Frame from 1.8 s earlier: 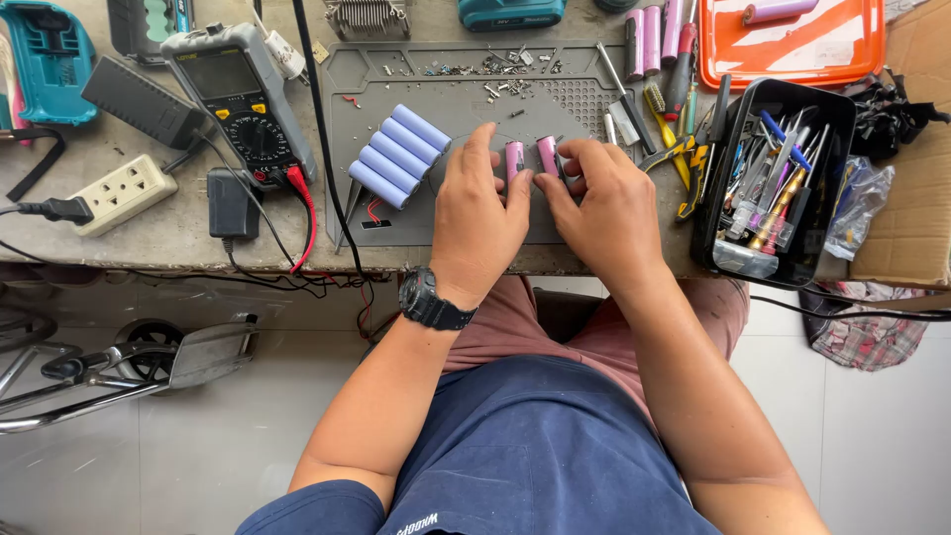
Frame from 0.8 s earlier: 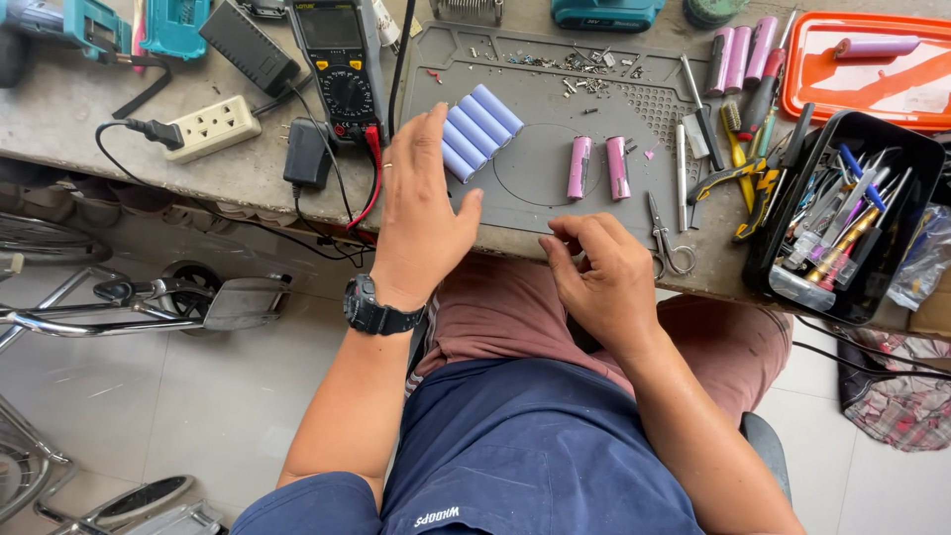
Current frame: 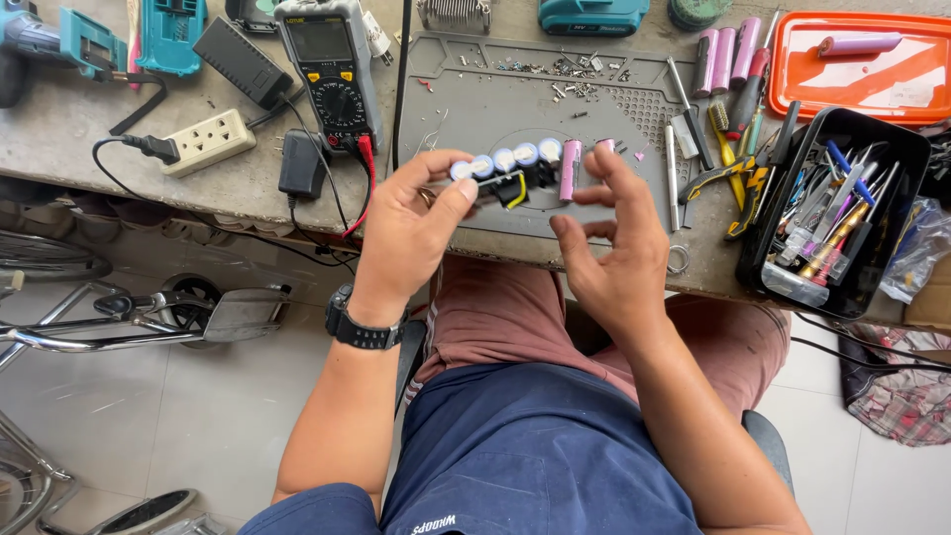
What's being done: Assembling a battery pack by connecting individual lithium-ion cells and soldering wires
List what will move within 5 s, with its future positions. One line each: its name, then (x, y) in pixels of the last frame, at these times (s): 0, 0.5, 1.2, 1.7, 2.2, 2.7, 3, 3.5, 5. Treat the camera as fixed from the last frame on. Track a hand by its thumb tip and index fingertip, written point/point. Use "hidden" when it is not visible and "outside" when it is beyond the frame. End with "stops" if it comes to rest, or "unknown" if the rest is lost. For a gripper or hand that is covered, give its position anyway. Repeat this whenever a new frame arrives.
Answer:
lavender five-cell battery pack: (507, 166) (508, 178) (489, 173) (495, 181) (495, 186) (474, 206) (488, 193) stops
left hand: (475, 189)/(474, 161) (485, 219)/(477, 179) (499, 218)/(476, 202) (523, 246)/(510, 209) (516, 226)/(463, 136) (500, 234)/(437, 172) (523, 215)/(445, 171) (529, 217)/(445, 174) (526, 215)/(474, 155)
right hand: (560, 210)/(604, 151) (542, 181)/(545, 141) (514, 212)/(511, 192) (544, 208)/(527, 190) (545, 222)/(532, 208) (524, 231)/(516, 217) (539, 217)/(535, 193) (543, 211)/(542, 192) (547, 215)/(545, 207)

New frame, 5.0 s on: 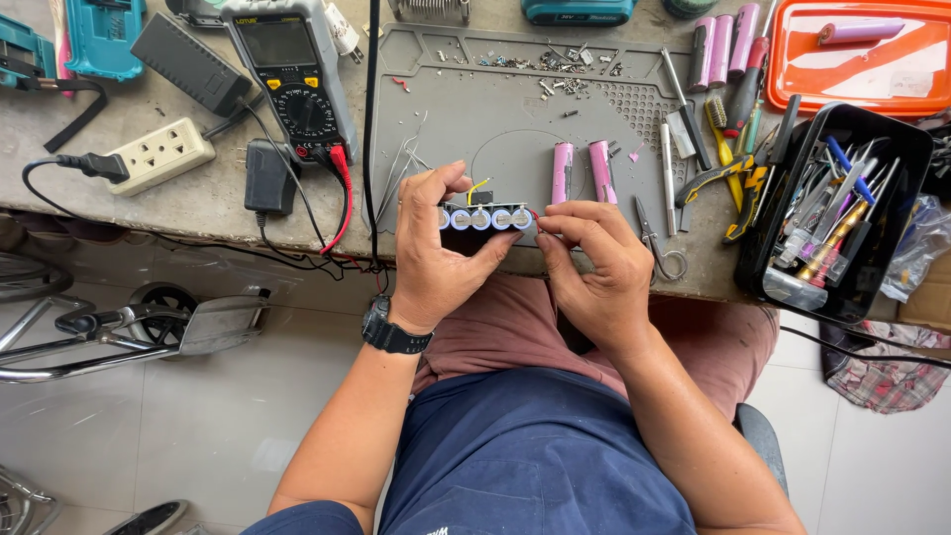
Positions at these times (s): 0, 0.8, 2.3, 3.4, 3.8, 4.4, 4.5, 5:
right hand: (541, 229)/(539, 221) (536, 226)/(534, 213) (539, 226)/(535, 220) (536, 229)/(534, 223) (535, 228)/(533, 222) (537, 229)/(536, 223) (541, 227)/(539, 222) (622, 230)/(625, 225)

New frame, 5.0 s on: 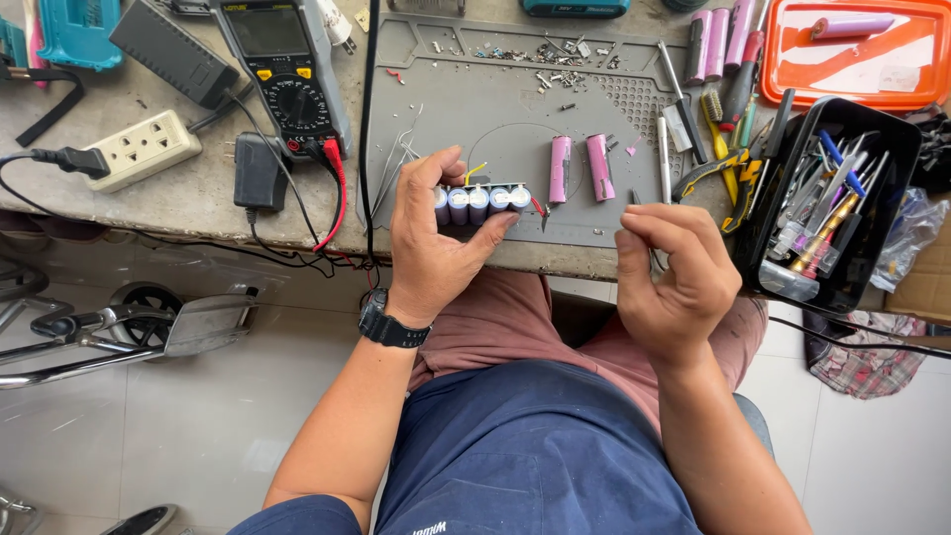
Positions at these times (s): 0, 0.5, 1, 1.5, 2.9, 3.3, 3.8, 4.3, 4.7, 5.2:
lavender five-cell battery pack: (480, 202) (478, 216) (478, 214) (478, 211) (492, 215) stops
left hand: (513, 211)/(452, 151) (511, 227)/(453, 157) (514, 220)/(460, 159) (514, 220)/(460, 159) (478, 249)/(450, 170) (482, 246)/(454, 170) (486, 247)/(456, 171) stops
right hand: (624, 223)/(627, 218) (566, 193)/(550, 186) (647, 215)/(643, 204) (650, 247)/(643, 229) (911, 229)/(912, 211) (844, 203)/(835, 197) (858, 200)/(845, 194) outside (915, 223)/(914, 206) (802, 236)/(801, 223)

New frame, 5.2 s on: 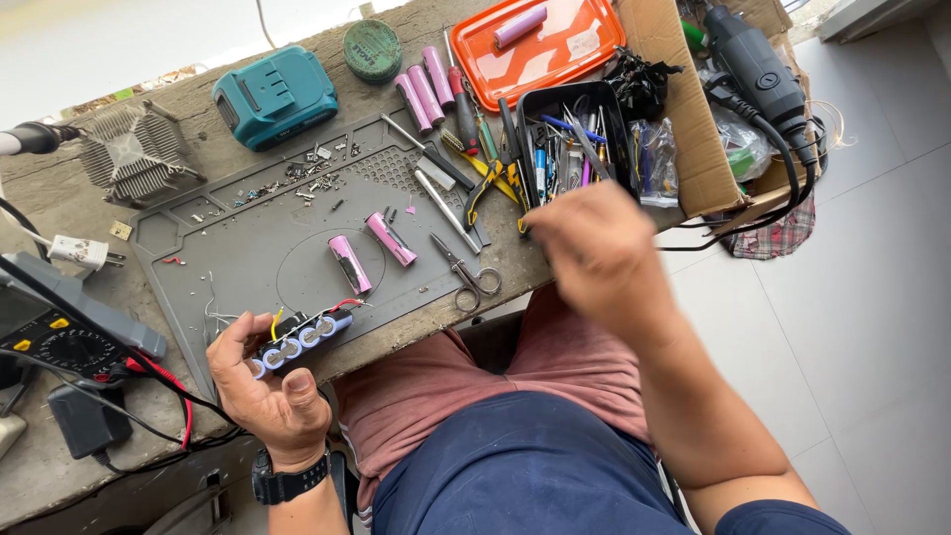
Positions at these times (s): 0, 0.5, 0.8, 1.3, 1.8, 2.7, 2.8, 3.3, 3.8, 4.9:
right hand: (541, 223)/(530, 216) (484, 292)/(469, 290) (570, 212)/(563, 204) (622, 205)/(592, 218) (599, 197)/(602, 183) (616, 135)/(599, 132) (602, 136)/(602, 133) (601, 144)/(585, 125) (590, 198)/(553, 196) (588, 190)/(595, 181)

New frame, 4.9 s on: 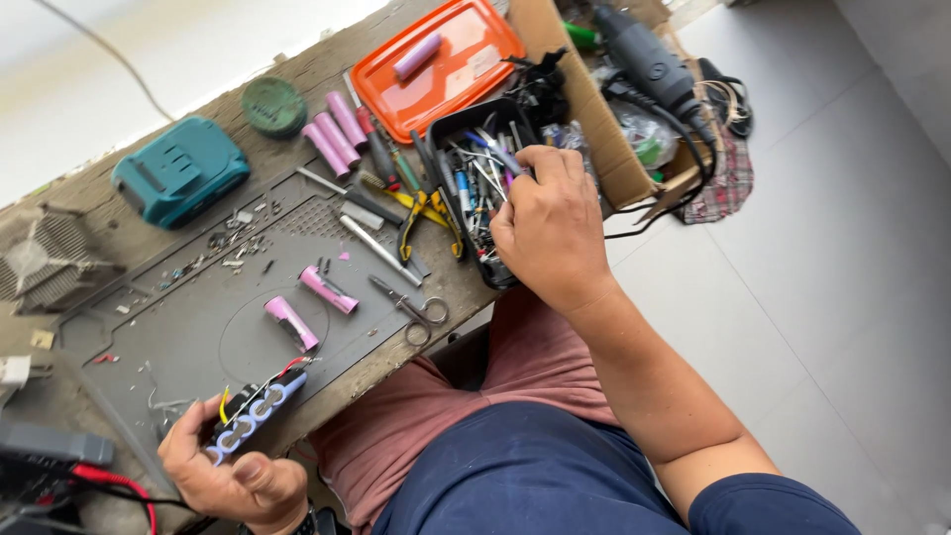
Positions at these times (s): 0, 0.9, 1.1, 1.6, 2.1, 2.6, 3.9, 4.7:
silver metal tweezers: hidden (567, 165) (549, 172) (543, 170) (530, 185) (589, 161) (373, 318) (345, 347)
left hand: (240, 467)/(200, 408) (235, 453)/(190, 409) (237, 463)/(183, 418) (353, 435)/(325, 415) (505, 238)/(482, 209) (489, 220)/(487, 206) outside (271, 434)/(167, 409)
right hand: (511, 205)/(518, 194) (612, 144)/(597, 149) (598, 144)/(585, 149) (576, 134)/(565, 146) (562, 144)/(552, 156) (642, 135)/(624, 140) (361, 336)/(354, 318) (319, 380)/(320, 345)

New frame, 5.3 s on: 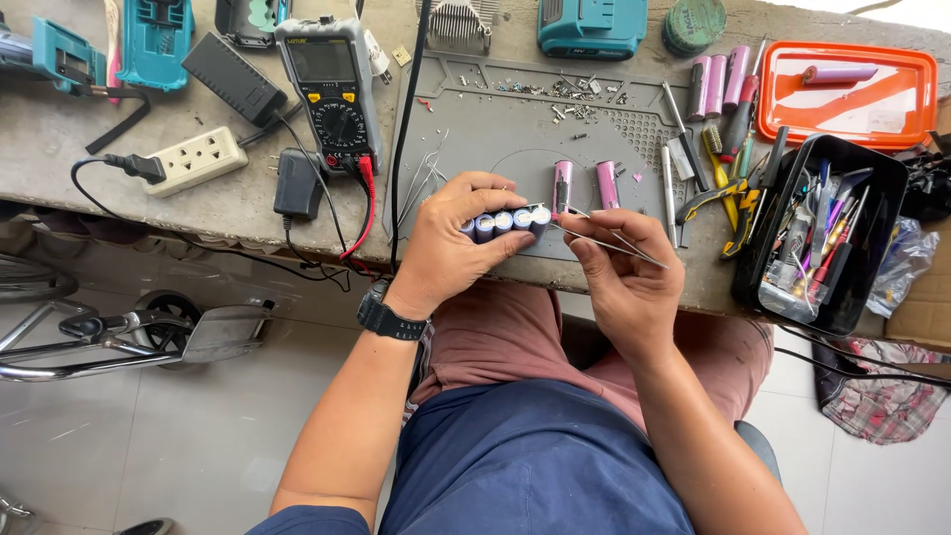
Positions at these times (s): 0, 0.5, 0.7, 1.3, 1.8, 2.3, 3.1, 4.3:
lavender five-cell battery pack: (504, 223) (530, 236) (530, 241) (526, 234) (525, 232) (522, 230) (523, 230) (516, 236)
silver metal tweezers: (612, 238) (638, 248) (639, 259) (627, 249) (618, 249) (599, 258) (607, 257) (610, 248)
left hand: (534, 234)/(525, 198) (559, 247)/(553, 213) (558, 252)/(555, 219) (556, 245)/(551, 209) (556, 244)/(550, 210) (554, 241)/(545, 208) (552, 241)/(547, 211) (546, 249)/(540, 219)
right hand: (571, 242)/(594, 218) (601, 247)/(625, 226) (598, 256)/(625, 238) (586, 245)/(609, 231) (575, 243)/(597, 232) (563, 248)/(565, 247) (569, 247)/(571, 244) (570, 249)/(594, 230)

